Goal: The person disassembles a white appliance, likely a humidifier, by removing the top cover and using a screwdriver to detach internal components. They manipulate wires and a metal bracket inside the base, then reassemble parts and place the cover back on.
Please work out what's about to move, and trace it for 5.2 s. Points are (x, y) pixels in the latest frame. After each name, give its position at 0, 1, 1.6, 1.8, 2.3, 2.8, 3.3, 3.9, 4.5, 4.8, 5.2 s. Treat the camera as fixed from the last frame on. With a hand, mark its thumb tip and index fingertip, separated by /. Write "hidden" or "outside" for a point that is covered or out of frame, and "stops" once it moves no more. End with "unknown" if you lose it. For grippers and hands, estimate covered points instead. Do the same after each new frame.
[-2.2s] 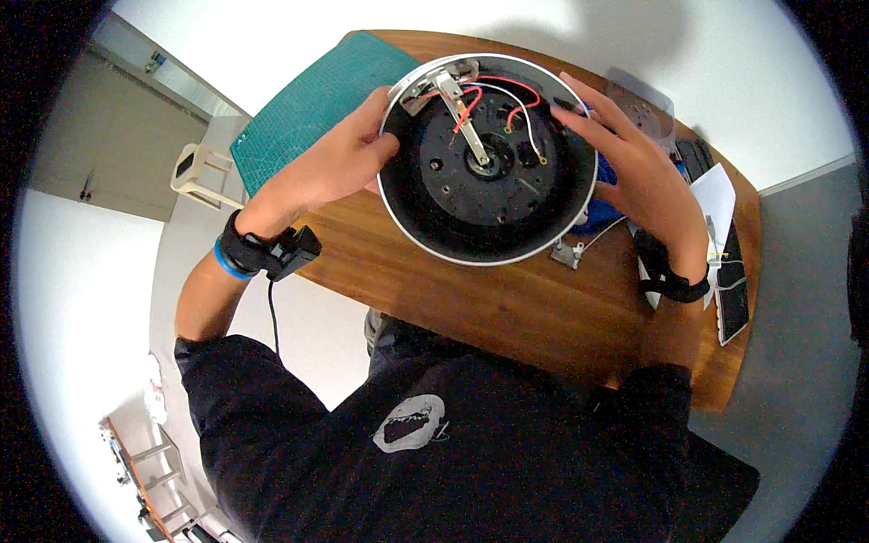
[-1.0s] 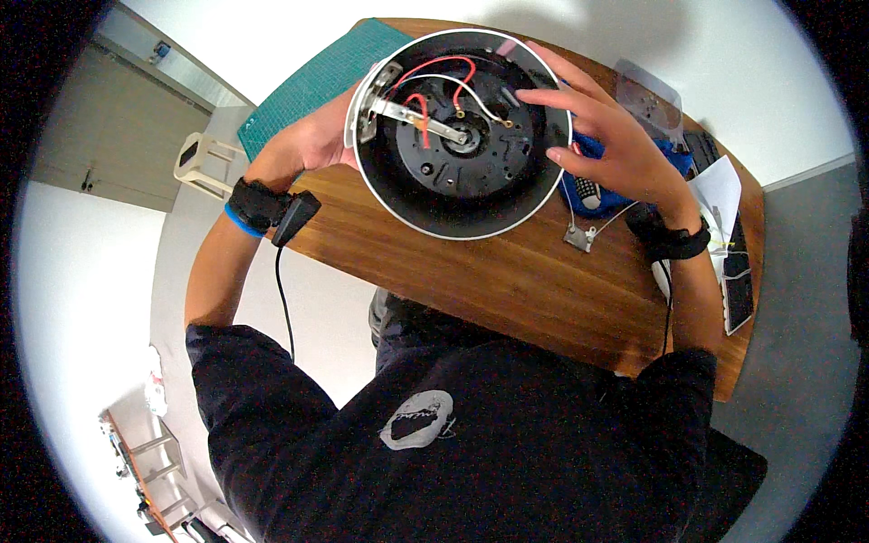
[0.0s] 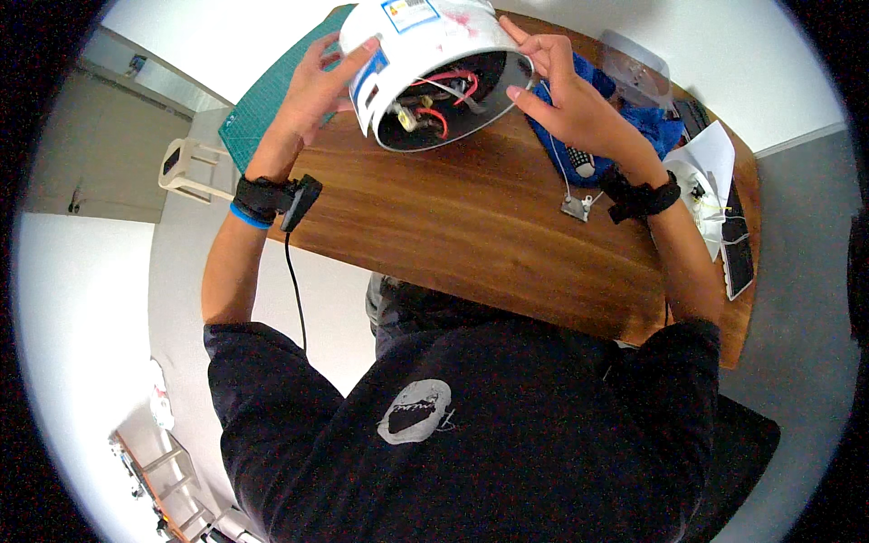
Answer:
white rice cooker body with internal wiring: (434, 71) (451, 51) (444, 52) (433, 51) (422, 49) (424, 40) (412, 43) (412, 38) (415, 39) (418, 51) (410, 63)
left hand: (364, 42)/(350, 40) (418, 34)/outside (405, 28)/outside (392, 27)/outside (392, 13)/outside (406, 27)/outside (382, 43)/(332, 2) (390, 46)/outside (391, 44)/(340, 2) (375, 42)/(334, 28) (349, 57)/(310, 46)
right hand: (516, 92)/(516, 46) (514, 92)/(526, 18) (507, 73)/(509, 9) (491, 57)/outside (480, 51)/(488, 10) (437, 113)/(426, 102) (454, 148)/(445, 140) (600, 66)/(597, 51) (479, 110)/(485, 40) (472, 83)/(485, 23) (482, 74)/(486, 36)

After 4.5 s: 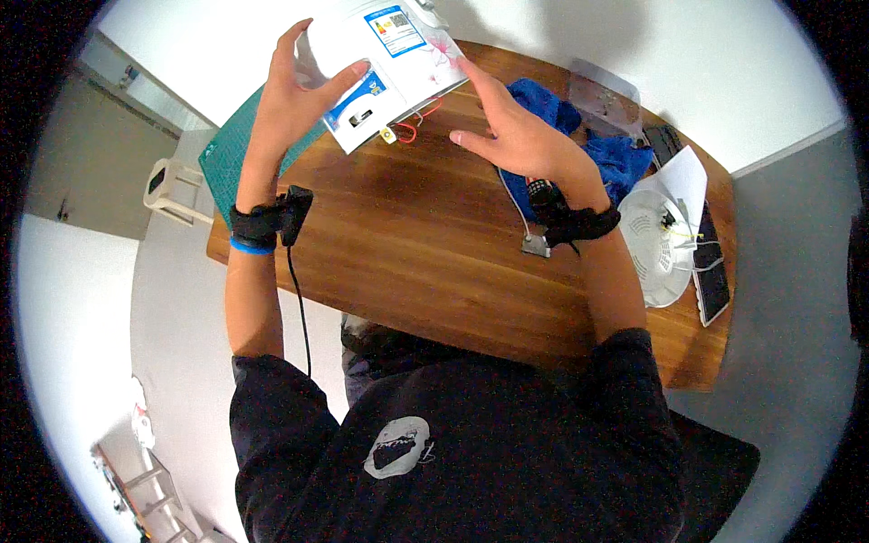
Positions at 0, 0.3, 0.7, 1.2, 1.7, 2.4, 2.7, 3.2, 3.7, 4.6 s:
white rice cooker body with internal wiring: (382, 67) (386, 79) (379, 91) (374, 102) (371, 108) (355, 107) (350, 112) (357, 108) (358, 110) (386, 97)
screwdriver with stars-and-stripes handle: (522, 159) (522, 159) (522, 159) (534, 169) (542, 125) (513, 111) (491, 124) (449, 139) (436, 140) (452, 93)
left hand: (363, 68)/(312, 23) (348, 65)/(310, 48) (324, 81)/(287, 67) (352, 108)/(361, 62) (373, 191)/(380, 76) (341, 173)/(356, 56) (338, 171)/(362, 63) (344, 166)/(368, 54) (348, 163)/(323, 51) (317, 85)/(318, 49)
right hand: (454, 133)/(460, 59) (447, 105)/(459, 41) (457, 95)/(461, 55) (528, 173)/(545, 156) (555, 153)/(556, 117) (554, 129)/(514, 97) (532, 136)/(491, 107) (496, 152)/(462, 125) (483, 157)/(453, 134) (467, 114)/(435, 80)

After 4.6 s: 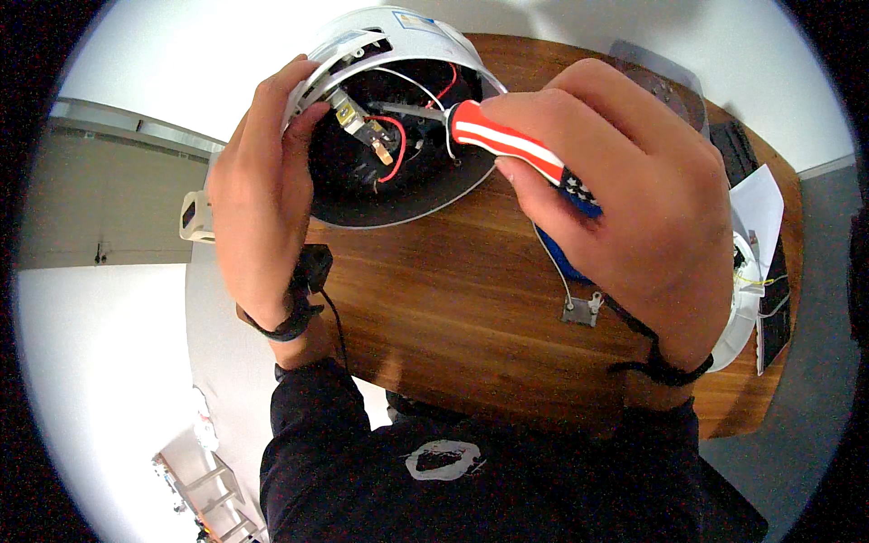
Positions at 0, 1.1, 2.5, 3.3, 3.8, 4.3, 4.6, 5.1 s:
white rice cooker body with internal wiring: (394, 119) (388, 114) (431, 150) (438, 160) (431, 159) (433, 160) (440, 161) (428, 160)
screwdriver with stars-and-stripes handle: (492, 133) (520, 122) (454, 89) (450, 123) stops
left hand: (309, 106)/(307, 61) (287, 84)/(296, 43) (337, 119)/(337, 86) (339, 146)/(339, 98) (330, 153)/(336, 99) (338, 156)/(346, 93) (340, 157)/(344, 97) (332, 157)/(333, 98)
right hand: (507, 159)/(473, 118) (513, 153)/(485, 96) (491, 133)/(483, 97) (472, 146)/(493, 126) (478, 148)/(469, 113) (486, 157)/(466, 114) (478, 153)/(493, 130) (492, 151)/(470, 97)

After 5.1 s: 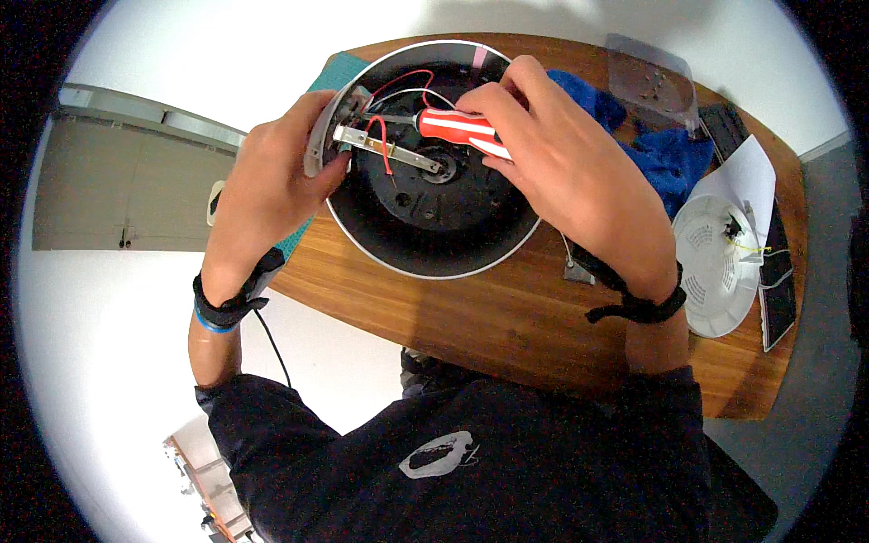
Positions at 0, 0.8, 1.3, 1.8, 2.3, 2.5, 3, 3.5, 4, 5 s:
white rice cooker body with internal wiring: (432, 159) (422, 163) (442, 168) (467, 189) (465, 186) (464, 183) (470, 180) (471, 179) (467, 169) (459, 165)
screwdriver with stars-and-stripes handle: (447, 126) (426, 122) (461, 117) (490, 155) (492, 157) (493, 155) (496, 139) (501, 142) (489, 131) (483, 141)
left hand: (341, 157)/(342, 101) (325, 163)/(330, 104) (356, 162)/(350, 117) (347, 170)/(355, 143) (345, 168)/(356, 134) (345, 168)/(357, 135) (349, 168)/(356, 140) (354, 155)/(364, 131) (364, 144)/(364, 121) (359, 132)/(360, 110)
right hand: (492, 150)/(470, 100) (493, 140)/(454, 108) (523, 148)/(496, 96) (554, 184)/(512, 136) (551, 193)/(516, 135) (552, 192)/(519, 134) (557, 169)/(530, 119) (563, 179)/(529, 119) (550, 158)/(509, 111) (530, 182)/(511, 130)

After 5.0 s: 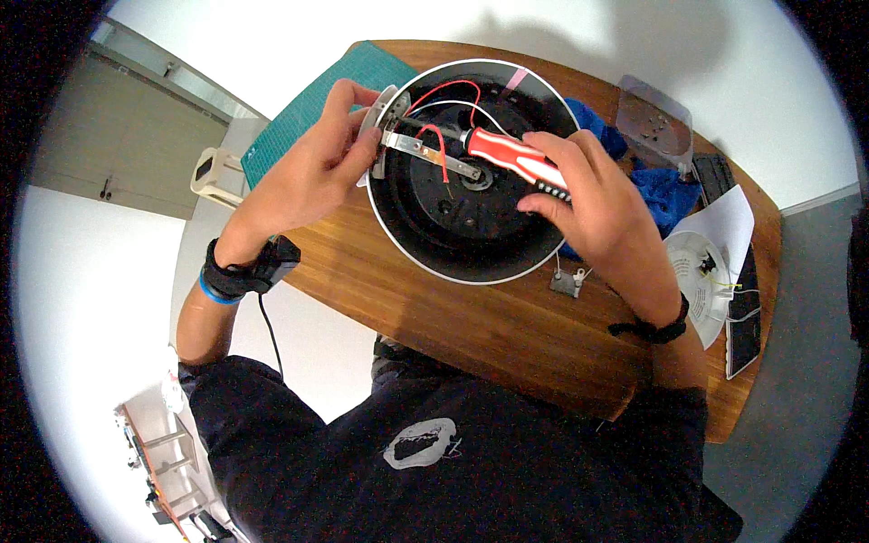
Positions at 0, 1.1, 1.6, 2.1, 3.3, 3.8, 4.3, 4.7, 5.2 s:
white rice cooker body with internal wiring: (471, 171) (473, 171) (473, 171) (470, 171) (458, 146) (467, 155) stops
screwdriver with stars-and-stripes handle: (497, 149) (503, 143) (498, 150) (496, 148) (488, 111) (496, 130) (490, 125) (485, 138) (488, 134)
left hand: (379, 131)/(381, 109) (383, 132)/(383, 111) (384, 125)/(383, 109) (380, 124)/(376, 110) (374, 108)/(358, 91) (392, 114)/(374, 97) (391, 113)/(375, 97) (384, 118)/(369, 99) (386, 119)/(370, 99)
right hand: (537, 192)/(524, 142) (542, 178)/(536, 124) (524, 191)/(522, 144) (527, 190)/(523, 140) (526, 142)/(528, 96) (520, 166)/(529, 126) (535, 166)/(514, 120) (517, 177)/(512, 126) (528, 174)/(508, 124)

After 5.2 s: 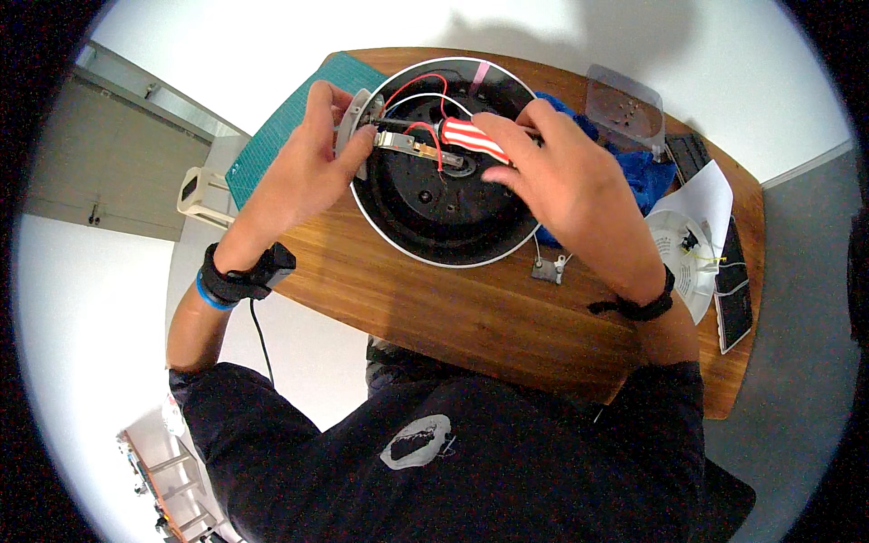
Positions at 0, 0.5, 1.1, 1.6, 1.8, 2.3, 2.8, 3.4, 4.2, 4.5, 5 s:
white rice cooker body with internal wiring: (447, 160) (445, 163) (446, 163) (452, 169) (450, 171) (453, 175) (456, 176) (456, 176) (450, 171) (463, 183) (480, 194)
screwdriver with stars-and-stripes handle: (464, 136) (465, 137) (461, 152) (475, 139) (470, 145) (470, 151) (478, 148) (478, 157) (562, 160) hidden hidden
left hand: (369, 129)/(353, 111) (369, 133)/(354, 110) (366, 130)/(353, 107) (376, 137)/(359, 110) (371, 139)/(353, 112) (376, 142)/(357, 118) (379, 146)/(363, 116) (376, 136)/(366, 117) (358, 139)/(344, 113) (374, 169)/(361, 128) (398, 197)/(393, 126)
right hand: (507, 171)/(484, 124) (509, 159)/(480, 114) (483, 196)/(477, 132) (518, 159)/(497, 134) (504, 184)/(488, 148) (508, 177)/(486, 146) (519, 180)/(489, 158) (517, 185)/(481, 148) (570, 173)/(570, 159) (520, 127)/(523, 113) (425, 151)/(423, 146)

